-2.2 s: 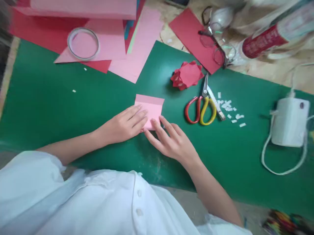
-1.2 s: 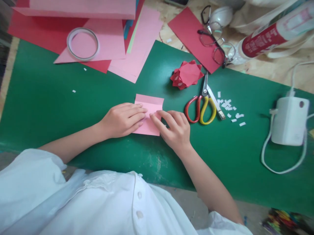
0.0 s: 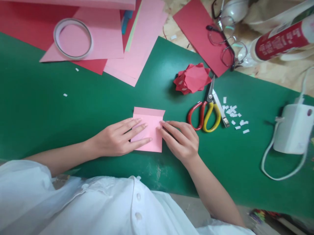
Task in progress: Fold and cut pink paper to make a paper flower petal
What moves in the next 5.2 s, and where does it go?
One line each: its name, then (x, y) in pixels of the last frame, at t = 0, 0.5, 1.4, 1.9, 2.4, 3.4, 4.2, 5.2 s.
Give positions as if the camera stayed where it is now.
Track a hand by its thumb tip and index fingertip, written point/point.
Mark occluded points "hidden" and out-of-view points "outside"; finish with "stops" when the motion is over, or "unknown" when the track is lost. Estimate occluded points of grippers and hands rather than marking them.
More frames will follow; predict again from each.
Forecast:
pink paper sheet: (148, 129) (148, 129) (148, 129) (148, 120) (147, 132) (145, 137) (150, 127) (144, 127)
left hand: (139, 141)/(151, 138) (136, 142)/(147, 134) (138, 143)/(144, 134) (136, 123)/(132, 122) (132, 121)/(134, 123) (132, 121)/(138, 122) (133, 133)/(132, 137) (133, 132)/(132, 134)
right hand: (163, 131)/(159, 130) (163, 127)/(159, 125) (164, 126)/(161, 125) (163, 124)/(162, 125) (163, 126)/(161, 125) (146, 156)/(144, 157) (151, 142)/(148, 143) (165, 131)/(178, 112)

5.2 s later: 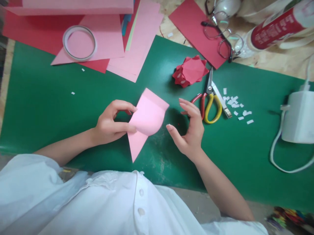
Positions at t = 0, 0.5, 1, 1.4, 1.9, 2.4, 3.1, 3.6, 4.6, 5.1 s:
pink paper sheet: (146, 121) (152, 126) (151, 125) (147, 131) (147, 131) (146, 131) (147, 131) (149, 133) (152, 135) (153, 133)
left hand: (136, 125)/(135, 128) (134, 115)/(140, 126) (137, 127)/(140, 124) (136, 126)/(141, 122) (137, 126)/(141, 118) (136, 127)/(144, 119) (138, 128)/(144, 119) (139, 139)/(149, 125) (136, 148)/(147, 142) (135, 147)/(148, 141)
right hand: (166, 124)/(179, 104) (168, 120)/(174, 108) (173, 120)/(171, 121) (160, 145)/(161, 146) (159, 145)/(161, 147) (157, 146)/(160, 147) (158, 146)/(161, 147) (159, 145)/(160, 147) (163, 154)/(150, 126) (180, 152)/(174, 132)

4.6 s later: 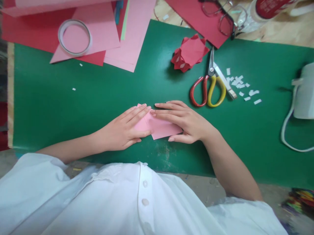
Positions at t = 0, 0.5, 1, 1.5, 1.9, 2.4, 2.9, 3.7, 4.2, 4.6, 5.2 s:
pink paper sheet: (154, 124) (156, 122) (156, 122) (159, 129) (148, 132) (151, 134) (151, 133) (149, 120) (149, 116) stops
left hand: (140, 139)/(150, 132) (139, 138)/(151, 131) (147, 129)/(152, 114) (147, 132)/(144, 132) (148, 157)/(148, 156) (145, 132)/(147, 132) (142, 129)/(144, 130) (143, 123)/(137, 118) (141, 125)/(161, 128) (148, 138)/(161, 126) (141, 138)/(153, 127)
right hand: (166, 141)/(151, 115) (183, 138)/(176, 119) (160, 124)/(170, 117) (175, 126)/(175, 132) (168, 128)/(160, 128) (166, 129)/(164, 131) (171, 128)/(170, 130) (170, 123)/(172, 125) (169, 121)/(174, 117) (169, 121)/(173, 116) (163, 125)/(165, 108)

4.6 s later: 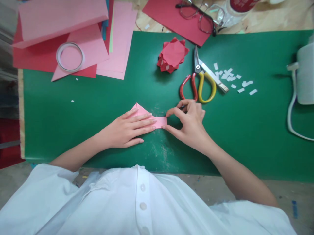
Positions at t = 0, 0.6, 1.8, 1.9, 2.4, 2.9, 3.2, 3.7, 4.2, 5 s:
pink paper sheet: (144, 117) (145, 119) (143, 118) (143, 119) (137, 119) (141, 129) (144, 135) (144, 138) stops
silver utility knife: (213, 76) (213, 76) (213, 76) (213, 76) (213, 76) (213, 76) (213, 76) (214, 68) (220, 69) (222, 83)
left hand: (144, 139)/(156, 127) (138, 141)/(148, 129) (132, 137)/(139, 129) (132, 134)/(139, 129) (135, 127)/(130, 102) (130, 134)/(137, 133) (134, 140)/(141, 133) (136, 146)/(147, 140) (133, 144)/(146, 139) (132, 143)/(146, 139)
right hand: (163, 121)/(167, 116) (158, 125)/(158, 110) (145, 127)/(146, 107) (146, 126)/(149, 109) (150, 121)/(149, 115) (151, 129)/(144, 118) (155, 137)/(149, 117) (220, 74)/(217, 71) (226, 77)/(224, 76) (209, 97)/(200, 95)

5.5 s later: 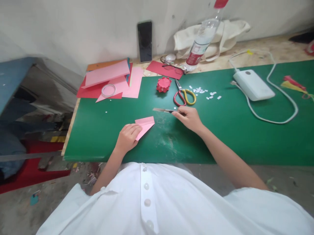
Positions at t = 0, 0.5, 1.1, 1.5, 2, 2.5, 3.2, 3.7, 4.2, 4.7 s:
pink paper sheet: (143, 126) (143, 125) (142, 119) (140, 120) (140, 120) (139, 120) (148, 120) (147, 127) stops
silver utility knife: (169, 112) (164, 120) (165, 120) (165, 121) (163, 123) (163, 124) (168, 115) (168, 116) stops
left hand: (138, 134)/(144, 129) (142, 128)/(139, 126) (143, 125)/(152, 124) (148, 137)/(154, 124) (150, 140)/(154, 122) (151, 140)/(153, 120) (156, 126)/(158, 116) (152, 125)/(159, 117) stops
right hand: (171, 111)/(182, 118) (167, 119)/(176, 120) (168, 121)/(174, 119) (169, 121)/(172, 119) (171, 124)/(167, 120) (171, 126)/(167, 122) (176, 113)/(173, 110) (176, 114)/(172, 112) (176, 116)/(172, 115) (176, 116)/(172, 115)

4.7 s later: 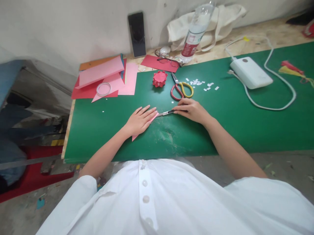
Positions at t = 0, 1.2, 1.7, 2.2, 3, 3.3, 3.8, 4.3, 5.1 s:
pink paper sheet: (145, 125) (145, 124) (145, 124) (145, 124) (145, 124) (145, 124) (145, 123) (143, 120) (124, 118)
silver utility knife: (166, 114) (162, 115) (162, 117) (160, 118) (158, 121) (157, 124) (175, 107) (198, 82) (197, 81)
left hand: (151, 121)/(157, 112) (151, 120)/(158, 112) (150, 120)/(158, 112) (147, 123)/(157, 112) (151, 121)/(157, 112) (150, 121)/(157, 112) (150, 124)/(155, 113) (147, 121)/(146, 114) (130, 108)/(132, 102)
right hand: (174, 110)/(170, 110) (170, 114)/(166, 112) (168, 115)/(165, 113) (168, 116)/(164, 114) (164, 119)/(160, 117) (164, 121)/(160, 119) (174, 105)/(182, 109) (202, 88)/(198, 89) (193, 92)/(194, 89)

